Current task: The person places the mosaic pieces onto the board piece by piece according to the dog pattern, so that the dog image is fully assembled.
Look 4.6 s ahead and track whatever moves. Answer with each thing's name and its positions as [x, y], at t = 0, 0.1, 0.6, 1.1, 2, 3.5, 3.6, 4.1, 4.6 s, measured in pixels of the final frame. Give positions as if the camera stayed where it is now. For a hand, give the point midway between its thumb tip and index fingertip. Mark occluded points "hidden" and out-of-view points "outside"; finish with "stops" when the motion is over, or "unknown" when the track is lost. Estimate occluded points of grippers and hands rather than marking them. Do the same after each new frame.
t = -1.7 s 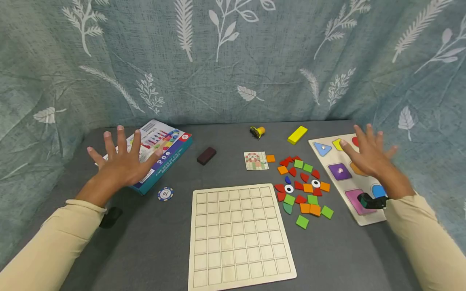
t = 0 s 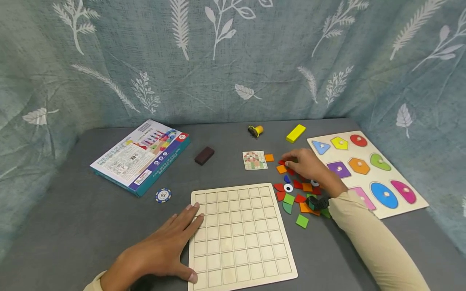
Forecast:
red quarter-circle tile: [282, 162] [282, 162] [281, 160] [282, 158] [271, 156] [215, 189] [212, 191] [211, 197] [211, 199]
right hand: [273, 160] [272, 161] [271, 161] [272, 158] [261, 158] [205, 184] [203, 186] [203, 193] [203, 195]

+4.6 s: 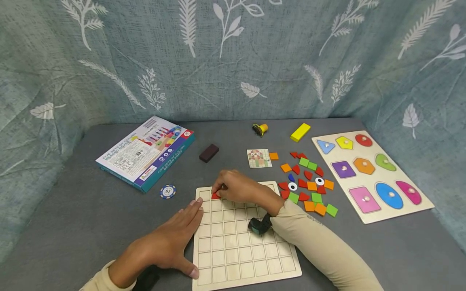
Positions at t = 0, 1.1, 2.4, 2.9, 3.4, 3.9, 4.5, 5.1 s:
orange square tile: [274, 156] hidden [273, 155] [274, 157] [276, 157] [270, 156] [259, 164] [247, 180]
right hand: [207, 192] [232, 161] [263, 153] [264, 154] [265, 155] [261, 152] [250, 161] [238, 175]

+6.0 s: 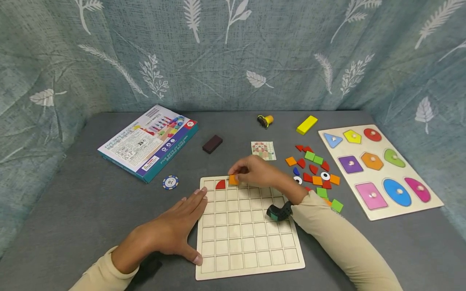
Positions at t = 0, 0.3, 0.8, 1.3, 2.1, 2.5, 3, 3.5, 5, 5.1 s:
red quarter-circle tile: [301, 163] [301, 163] [301, 163] [301, 163] [301, 163] [301, 163] [301, 163] [300, 163] [291, 161] [288, 161]
right hand: [224, 176] [222, 178] [221, 180] [227, 172] [263, 154] [280, 154] [292, 157] [289, 160] [280, 158] [278, 158]

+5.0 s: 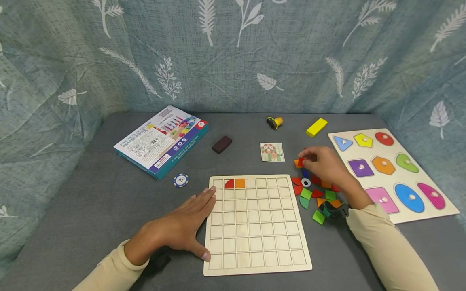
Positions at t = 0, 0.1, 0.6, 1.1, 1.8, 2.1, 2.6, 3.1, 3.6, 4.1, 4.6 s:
red quarter-circle tile: [300, 162] [297, 162] [278, 164] [261, 174] [250, 180] stops
right hand: [289, 159] [287, 159] [269, 161] [251, 171] [240, 176] [238, 178] [240, 179] [242, 177] [257, 166] [279, 159] [300, 165]

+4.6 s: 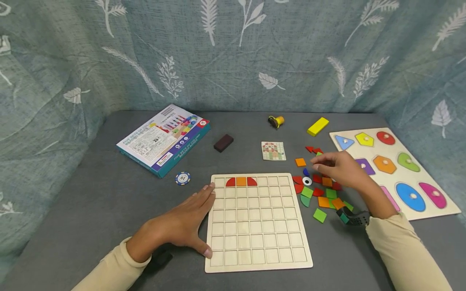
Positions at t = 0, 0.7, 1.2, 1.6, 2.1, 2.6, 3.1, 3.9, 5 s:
red quarter-circle tile: [323, 172] [323, 172] [323, 172] [322, 172] [321, 171] [318, 166] [305, 164] [279, 167] [241, 178]
right hand: [301, 164] [314, 166] [309, 170] [308, 172] [308, 171] [304, 165] [295, 163] [269, 165] [233, 176]

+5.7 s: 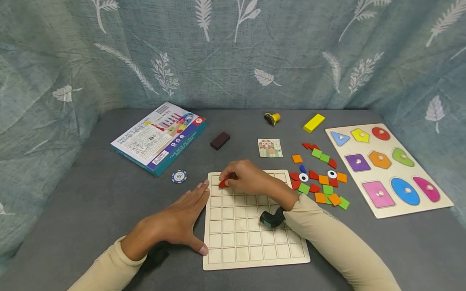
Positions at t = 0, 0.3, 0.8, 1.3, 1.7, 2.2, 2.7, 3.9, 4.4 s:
red quarter-circle tile: [223, 184] [217, 188] stops
right hand: [215, 180] [210, 183] [208, 186] [208, 187] [214, 179] [229, 171] [250, 163] [288, 169] [292, 174]

